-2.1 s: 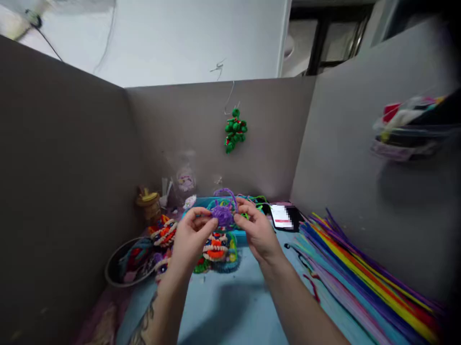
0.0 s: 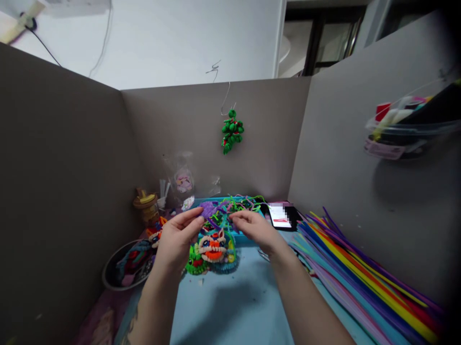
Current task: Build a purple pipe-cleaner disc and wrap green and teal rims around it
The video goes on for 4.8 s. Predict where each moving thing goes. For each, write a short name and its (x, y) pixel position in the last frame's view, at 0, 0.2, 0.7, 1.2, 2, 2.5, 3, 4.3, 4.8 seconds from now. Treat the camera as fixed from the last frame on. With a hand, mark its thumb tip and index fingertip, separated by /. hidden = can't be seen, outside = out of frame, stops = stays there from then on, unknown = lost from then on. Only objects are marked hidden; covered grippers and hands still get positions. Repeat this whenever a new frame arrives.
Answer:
purple pipe-cleaner disc with teal rim: (208, 210) (203, 208) (193, 208) (184, 217) (174, 211) (203, 211) (218, 218) (219, 214) (212, 211)
left hand: (205, 219)/(202, 211) (201, 218)/(199, 210) (191, 219)/(190, 212) (184, 235)/(186, 225) (176, 220)/(174, 213) (204, 223)/(204, 216) (217, 233)/(219, 225) (221, 230)/(218, 218) (211, 220)/(204, 213)
right hand: (230, 220)/(231, 221) (223, 227)/(227, 236) (225, 225)/(227, 222) (249, 214)/(245, 212) (237, 215)/(239, 216) (237, 213)/(237, 214) (230, 226)/(229, 229) (225, 226)/(224, 227) (218, 235)/(206, 234)

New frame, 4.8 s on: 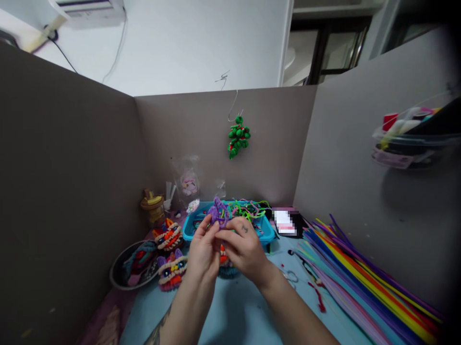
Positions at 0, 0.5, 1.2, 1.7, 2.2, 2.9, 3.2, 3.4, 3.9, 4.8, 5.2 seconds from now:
purple pipe-cleaner disc with teal rim: (219, 214) (206, 209) (225, 214) (224, 213) (221, 213) (225, 213) (217, 212) (223, 213) (222, 214) (218, 211) (223, 212)
left hand: (218, 223)/(211, 215) (202, 219)/(196, 214) (225, 226)/(221, 215) (225, 230)/(222, 214) (222, 225)/(217, 212) (227, 230)/(222, 214) (220, 226)/(217, 213) (225, 229)/(221, 214) (222, 225)/(220, 214) (219, 227)/(215, 214) (225, 227)/(218, 213)
right hand: (225, 238)/(213, 237) (220, 257)/(206, 268) (241, 223)/(235, 221) (235, 222)/(231, 221) (238, 228)/(233, 226) (236, 227)/(229, 226) (233, 229)/(225, 225) (235, 229)/(227, 229) (234, 228)/(230, 223) (233, 229)/(226, 224) (233, 225)/(227, 225)

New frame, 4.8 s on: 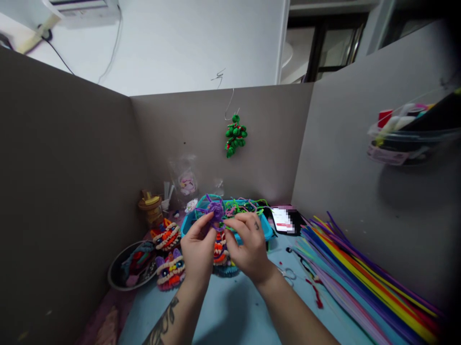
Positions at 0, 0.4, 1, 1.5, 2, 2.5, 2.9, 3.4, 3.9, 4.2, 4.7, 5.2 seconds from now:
purple pipe-cleaner disc with teal rim: (215, 211) (220, 211) (221, 212) (219, 214) (218, 214) (208, 210) (198, 206) (185, 204) (202, 207) (216, 212) (215, 213) (218, 216)
left hand: (216, 227)/(212, 213) (222, 226)/(215, 213) (219, 226)/(221, 221) (219, 228)/(220, 228) (220, 227)/(219, 229) (213, 222)/(210, 222) (205, 217)/(201, 218) (192, 213)/(187, 213) (207, 221)/(208, 221) (215, 225)/(219, 226) (216, 225)/(218, 223) (219, 228)/(221, 225)
right hand: (230, 228)/(222, 224) (230, 224)/(224, 225) (234, 220)/(228, 221) (234, 221)/(229, 221) (232, 222)/(226, 222) (222, 230)/(223, 223) (221, 231)/(218, 235) (218, 246)/(214, 255) (216, 228)/(223, 233) (217, 227)/(225, 227) (225, 229)/(222, 233) (228, 226)/(225, 230)

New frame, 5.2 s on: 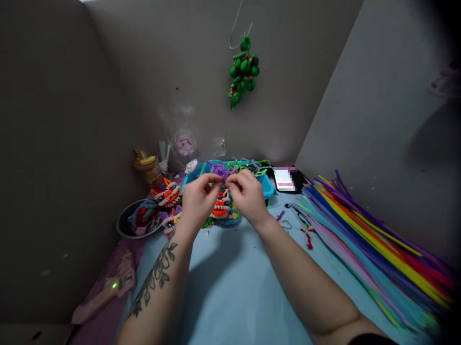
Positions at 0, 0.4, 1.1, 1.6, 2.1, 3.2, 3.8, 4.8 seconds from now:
purple pipe-cleaner disc with teal rim: (219, 172) (221, 173) (219, 172) (211, 167) (221, 177) (226, 230) (227, 233) (228, 235)
left hand: (219, 184)/(222, 182) (222, 186)/(222, 184) (219, 188)/(220, 189) (211, 180)/(211, 180) (219, 187)/(218, 185) (230, 240)/(228, 234) (233, 243)/(230, 237) (223, 245)/(232, 242)
right hand: (230, 183)/(226, 187) (229, 181)/(230, 185) (229, 182)/(230, 188) (228, 182)/(223, 183) (232, 180)/(228, 184) (235, 234)/(235, 239) (240, 235)/(235, 237) (236, 235)/(238, 244)

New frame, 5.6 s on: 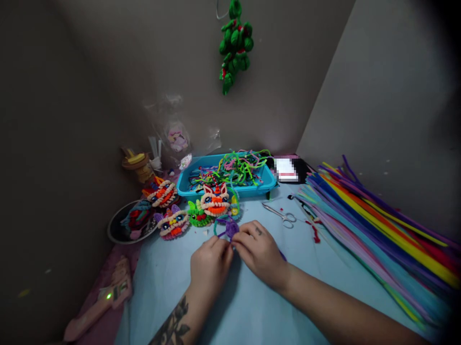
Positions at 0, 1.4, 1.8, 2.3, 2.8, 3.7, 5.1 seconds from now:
purple pipe-cleaner disc with teal rim: (230, 229) (224, 226) (228, 224) (229, 231) (230, 229) (208, 222) (182, 220)
left hand: (227, 245)/(229, 251) (224, 240)/(224, 252) (228, 242)/(228, 253) (231, 242)/(218, 223) (226, 242)/(220, 232) (212, 237)/(214, 230) (190, 238)/(186, 230)
right hand: (237, 240)/(233, 240) (239, 235)/(238, 238) (237, 232)/(237, 235) (237, 239)/(238, 242) (238, 237)/(237, 242) (238, 238)/(233, 232) (246, 244)/(239, 248)

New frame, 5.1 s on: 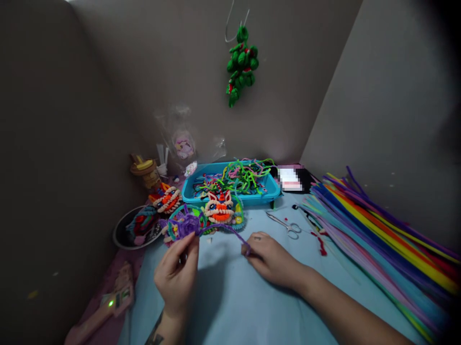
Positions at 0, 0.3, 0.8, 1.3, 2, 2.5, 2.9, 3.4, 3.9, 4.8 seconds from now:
purple pipe-cleaner disc with teal rim: (188, 226) (192, 226) (224, 235) (230, 238) (232, 239) (230, 238) (223, 234) (218, 234) (232, 242) (233, 242)
left hand: (195, 245)/(192, 236) (199, 245)/(196, 236) (227, 248)/(224, 242) (233, 253)/(231, 247) (235, 256)/(236, 249) (235, 255)/(235, 248) (228, 252)/(225, 246) (225, 249)/(221, 243) (234, 258)/(235, 253) (238, 261)/(236, 257)
right hand: (251, 254)/(244, 258) (249, 256)/(245, 257) (259, 232)/(257, 232) (248, 244)/(247, 245) (242, 261)/(240, 254) (244, 253)/(243, 238) (243, 284)/(238, 292) (252, 274)/(239, 272) (254, 250)/(247, 251) (251, 251)/(250, 255)

